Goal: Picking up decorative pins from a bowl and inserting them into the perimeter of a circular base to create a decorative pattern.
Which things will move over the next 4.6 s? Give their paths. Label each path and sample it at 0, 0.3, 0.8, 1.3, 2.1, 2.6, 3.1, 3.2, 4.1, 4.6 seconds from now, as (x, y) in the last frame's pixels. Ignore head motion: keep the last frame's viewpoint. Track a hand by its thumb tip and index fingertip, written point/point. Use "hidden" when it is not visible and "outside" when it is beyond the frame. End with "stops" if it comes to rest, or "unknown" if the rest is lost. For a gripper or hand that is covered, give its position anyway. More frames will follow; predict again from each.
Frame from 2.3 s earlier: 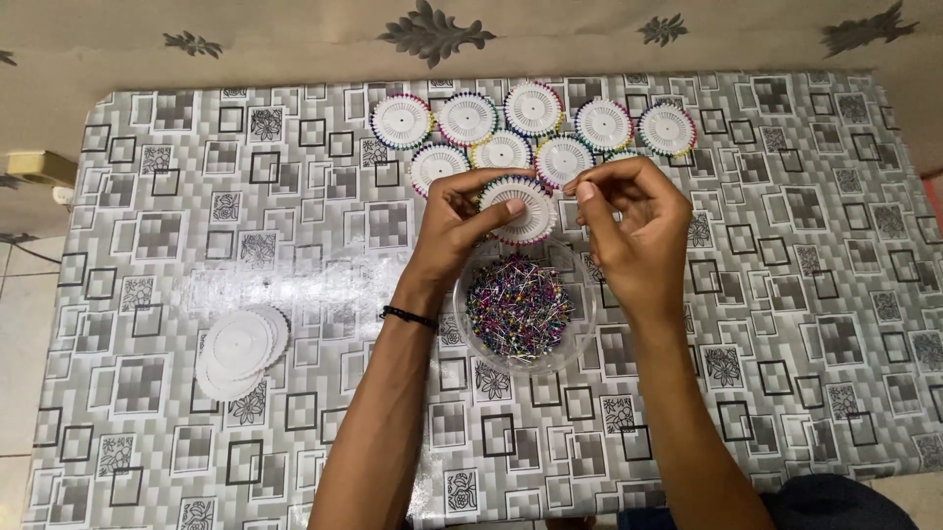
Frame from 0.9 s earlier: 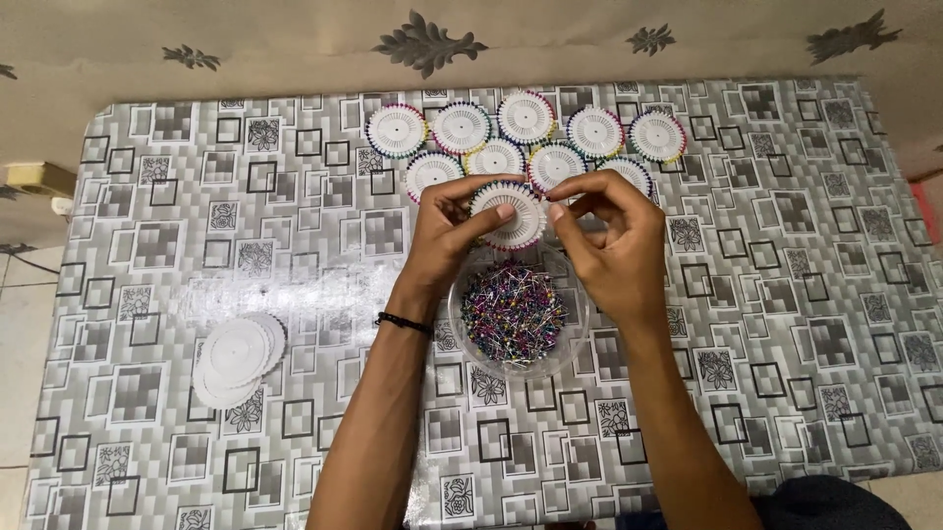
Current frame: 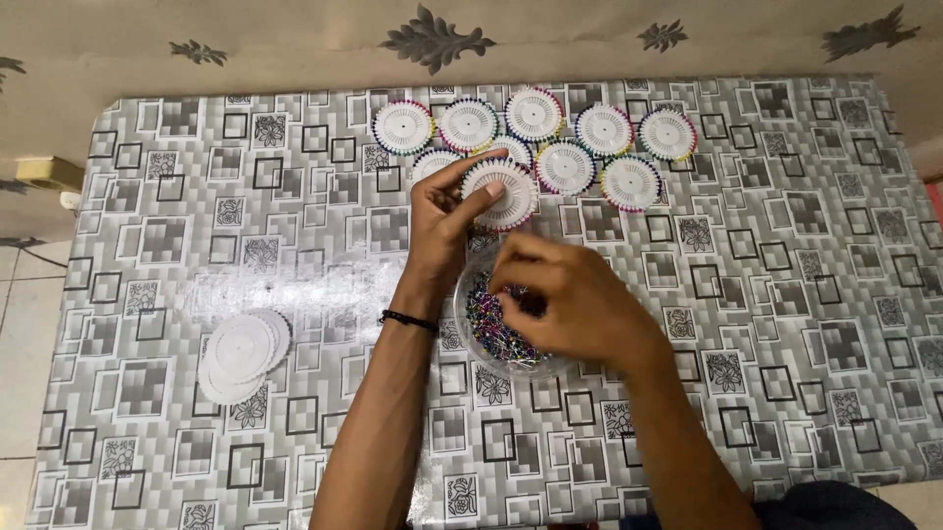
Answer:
white pin wheel with colored pins: (500, 194) (501, 196) (504, 199) (505, 201) (511, 204) stops
left hand: (503, 186)/(506, 153) (513, 191)/(513, 156) (513, 192)/(512, 162) (512, 196)/(512, 165) (515, 199)/(518, 167) (519, 205)/(522, 168) (521, 205)/(524, 168) stops
right hand: (505, 302)/(492, 294) (511, 321)/(492, 303) (498, 328)/(478, 302) (505, 321)/(487, 307) (576, 186)/(583, 177) (567, 184)/(579, 181) stops

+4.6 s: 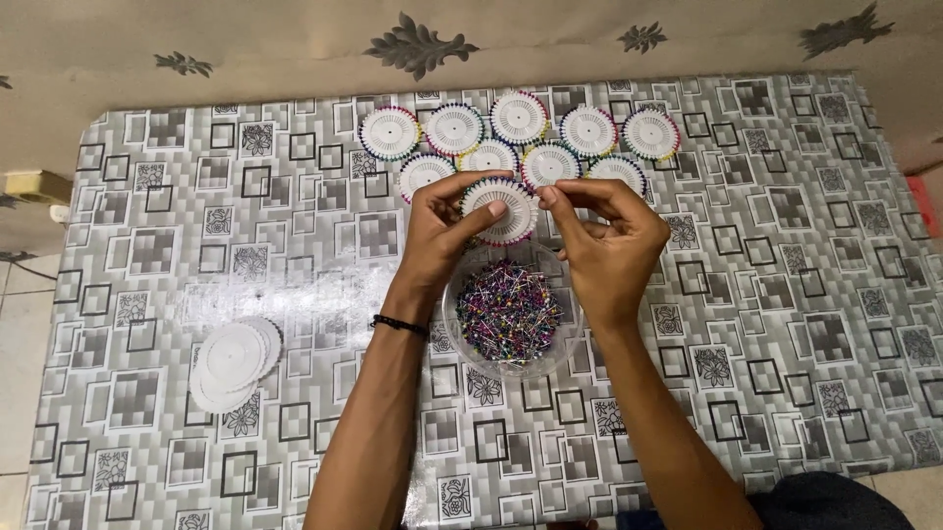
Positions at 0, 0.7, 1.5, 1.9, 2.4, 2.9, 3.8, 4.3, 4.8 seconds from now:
white pin wheel with colored pins: (500, 211) (497, 210) (498, 212) (498, 211) (499, 213) (500, 213) (501, 205) (528, 200) (528, 200)
left hand: (512, 208)/(511, 172) (509, 207)/(509, 172) (513, 208)/(513, 173) (512, 209)/(512, 176) (511, 208)/(512, 175) (514, 209)/(514, 173) (513, 203)/(511, 157) (483, 188)/(506, 165) (515, 225)/(520, 170)
right hand: (550, 188)/(559, 186) (557, 190)/(552, 170) (554, 191)/(549, 195) (547, 195)/(546, 195) (540, 196)/(538, 191) (540, 202)/(539, 198) (528, 210)/(541, 182) (558, 191)/(564, 172) (559, 190)/(563, 171)

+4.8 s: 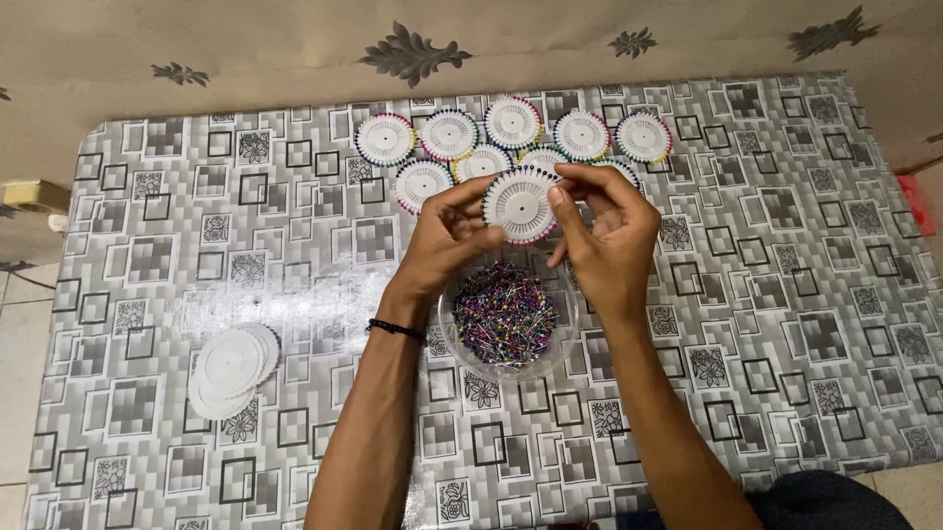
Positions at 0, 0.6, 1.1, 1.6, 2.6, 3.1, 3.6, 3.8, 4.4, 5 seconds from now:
white pin wheel with colored pins: (522, 205) (519, 211) (496, 180) (497, 173) (498, 171) (516, 196) (523, 209) stops
left hand: (510, 229)/(514, 175) (513, 233)/(515, 190) (490, 204)/(471, 139) (500, 218)/(466, 136) (510, 211)/(465, 117) (517, 239)/(505, 176) (522, 248)/(520, 202) stops
right hand: (552, 194)/(556, 176) (639, 166)/(633, 173) (516, 247)/(510, 254) (497, 308)/(489, 296) (491, 301)/(486, 292) (570, 187)/(583, 172) (584, 180)/(594, 175) (587, 179)/(595, 176) (576, 181)/(587, 179) (547, 200)/(567, 176)

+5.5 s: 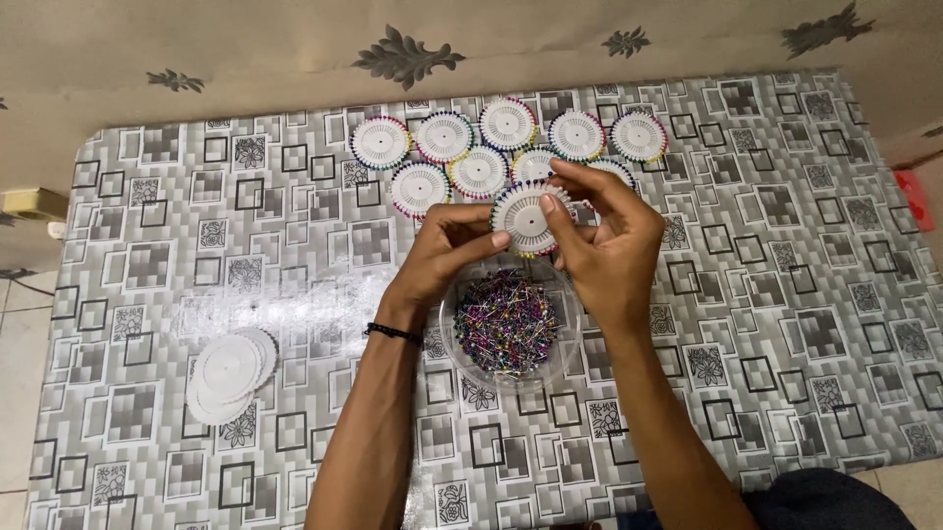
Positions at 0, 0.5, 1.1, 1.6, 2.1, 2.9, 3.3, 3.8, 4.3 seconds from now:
white pin wheel with colored pins: (530, 218) (528, 219) (525, 218) (465, 160) (459, 158) (463, 160) (462, 160) (433, 149) (439, 150)
clear plastic bowl of pins: (507, 318) (507, 318) (507, 318) (507, 318) (507, 318) (507, 318) (507, 318) (500, 283) (487, 289)
left hand: (513, 240)/(528, 209) (515, 240)/(526, 215) (513, 236)/(523, 209) (452, 177)/(453, 158) (452, 173)/(449, 155) (454, 174)/(451, 159) (452, 175)/(450, 160) (425, 168)/(421, 154) (430, 172)/(427, 159)
right hand: (548, 197)/(554, 164) (539, 203)/(540, 179) (544, 199)/(546, 179) (521, 271)/(507, 263) (522, 301)/(514, 297) (518, 301)/(517, 299) (529, 277)/(518, 241) (555, 246)/(531, 235) (537, 262)/(512, 253)

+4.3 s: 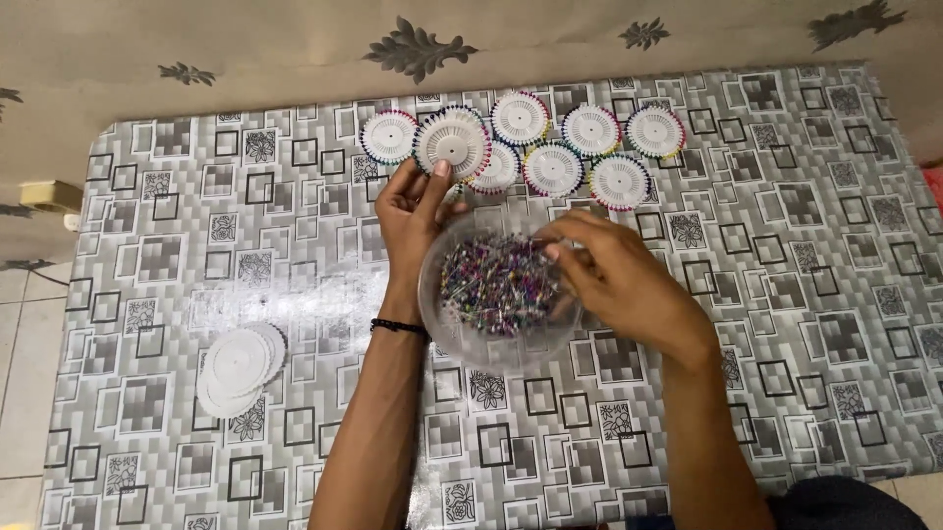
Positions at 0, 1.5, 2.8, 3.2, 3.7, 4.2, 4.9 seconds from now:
white pin wheel with colored pins: (452, 144) (459, 149) (461, 149) (463, 152) (510, 198) (515, 219) (514, 222)
clear plastic bowl of pins: (501, 287) (509, 329) (511, 321) stops
left hand: (443, 167)/(439, 154) (451, 165)/(447, 150) (452, 166)/(447, 149) (456, 169)/(450, 151) (491, 205)/(498, 182) (497, 229)/(511, 205) (497, 229)/(514, 207)
right hand: (552, 260)/(526, 250) (555, 279)/(533, 279) (558, 308)/(551, 308) (548, 291)/(545, 291) (570, 227)/(574, 241) (578, 195)/(575, 211) (566, 207)/(562, 219)

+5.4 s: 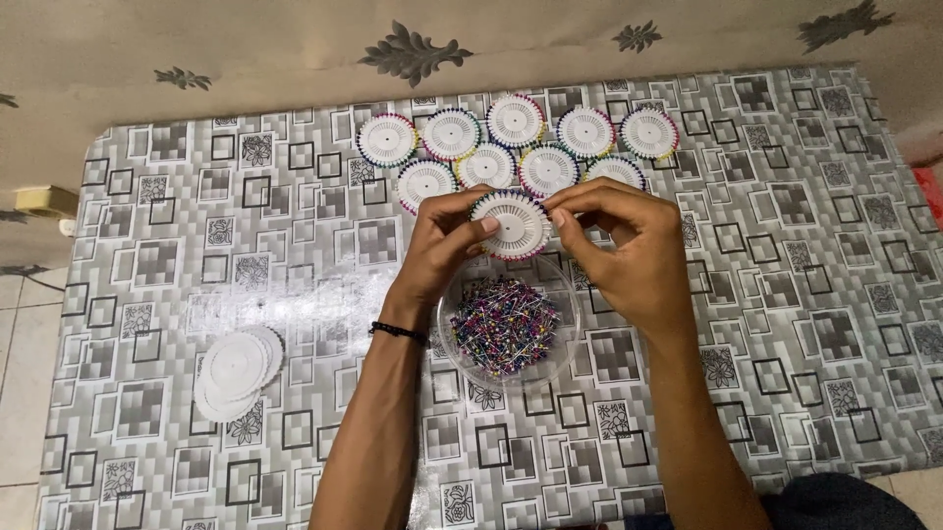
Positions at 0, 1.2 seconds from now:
left hand: (500, 231)/(514, 208) (502, 216)/(511, 189)
right hand: (559, 211)/(550, 216) (551, 214)/(547, 194)

